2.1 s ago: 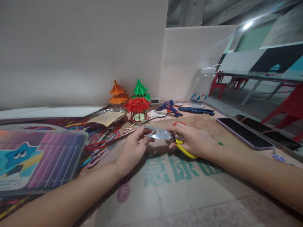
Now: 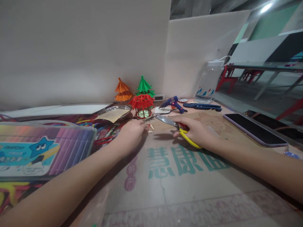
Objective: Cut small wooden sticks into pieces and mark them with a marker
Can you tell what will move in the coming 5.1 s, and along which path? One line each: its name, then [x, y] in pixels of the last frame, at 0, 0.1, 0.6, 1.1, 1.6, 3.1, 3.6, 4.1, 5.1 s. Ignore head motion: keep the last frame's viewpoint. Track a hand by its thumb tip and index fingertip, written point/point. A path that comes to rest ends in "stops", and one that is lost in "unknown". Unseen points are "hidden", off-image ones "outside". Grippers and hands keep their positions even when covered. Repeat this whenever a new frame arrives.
scissors with red and yellow handles: [178, 127] [178, 127] [178, 129] [177, 132] [177, 134] [176, 133] [176, 133] [177, 134] [178, 131]
left hand: [144, 130]/[147, 132] [148, 133]/[149, 134] [152, 128]/[155, 130] [154, 131]/[157, 135] [154, 132]/[158, 137] [153, 132]/[156, 132] [153, 133]/[156, 133] [154, 133]/[158, 133] [156, 130]/[156, 130]
right hand: [173, 133]/[169, 122] [173, 134]/[169, 122] [173, 135]/[170, 123] [175, 139]/[170, 127] [174, 141]/[170, 129] [172, 141]/[169, 129] [173, 141]/[169, 130] [173, 141]/[169, 130] [172, 138]/[170, 126]

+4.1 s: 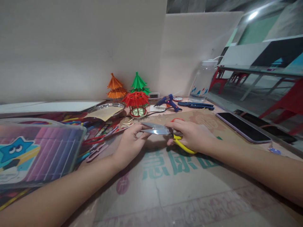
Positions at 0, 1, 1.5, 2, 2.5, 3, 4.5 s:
scissors with red and yellow handles: [172, 132] [173, 129] [172, 130] [172, 131] [172, 132] [174, 125] [172, 129]
left hand: [149, 132]/[153, 131] [151, 128]/[151, 129] [148, 129]/[152, 131] [148, 129]/[152, 135] [149, 130]/[152, 136] [132, 122]/[133, 125] [148, 129]/[152, 132]
right hand: [168, 140]/[164, 128] [167, 137]/[165, 124] [167, 139]/[166, 126] [168, 139]/[164, 126] [170, 139]/[165, 128] [169, 130]/[167, 124] [168, 136]/[165, 123]

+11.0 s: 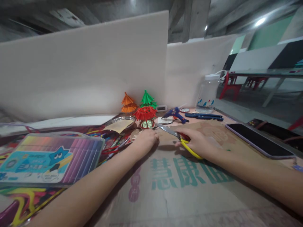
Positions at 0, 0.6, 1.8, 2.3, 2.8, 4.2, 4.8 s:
scissors with red and yellow handles: [179, 136] [179, 136] [177, 143] stops
left hand: [157, 139]/[158, 143] [154, 139]/[158, 140] [153, 144]/[158, 147] [154, 143]/[158, 147] [154, 143]/[158, 148] [154, 144]/[157, 149] [156, 143]/[159, 146]
right hand: [175, 142]/[173, 134] [176, 142]/[173, 133] [176, 149]/[173, 140] stops

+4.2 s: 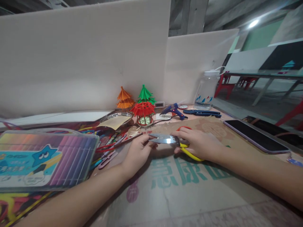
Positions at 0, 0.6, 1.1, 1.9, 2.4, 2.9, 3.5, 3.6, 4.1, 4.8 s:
scissors with red and yellow handles: [178, 141] [178, 140] [183, 133] [189, 124] stops
clear plastic case of colored markers: [40, 160] [40, 160] [40, 160] [40, 160] [40, 160] [40, 160] [40, 160] [40, 160] [42, 160] [35, 150]
small wooden stick: hidden hidden [157, 146] [160, 140] [157, 135] [160, 142] hidden hidden hidden hidden
left hand: [153, 141]/[157, 147] [155, 140]/[159, 143] [158, 138]/[159, 139] [159, 141]/[164, 141] [159, 143]/[163, 132] [156, 143]/[155, 146] [131, 131]/[133, 133] [127, 127]/[127, 131] [89, 126]/[83, 135] [68, 112]/[61, 115]

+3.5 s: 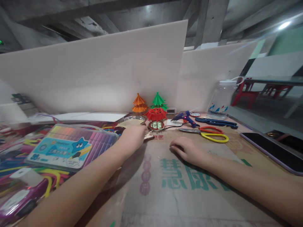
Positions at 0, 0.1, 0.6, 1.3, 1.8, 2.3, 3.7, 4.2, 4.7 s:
clear plastic case of colored markers: [71, 147] [71, 147] [72, 150] [69, 142] [146, 140] [183, 140] [221, 135] [220, 137] [215, 135]
left hand: [144, 133]/[145, 136] [141, 130]/[140, 133] [110, 126]/[104, 133] [98, 113]/[92, 115] [171, 103]/[156, 104] [156, 116]/[151, 117] [146, 138]/[144, 139] [138, 138]/[136, 139] unknown
right hand: [171, 147]/[170, 150] [171, 147]/[170, 149] [172, 148]/[170, 150] [172, 147]/[171, 148] [186, 135]/[178, 118] [193, 135]/[194, 126] [205, 112]/[214, 113] [204, 113]/[212, 115] [203, 113]/[210, 114]

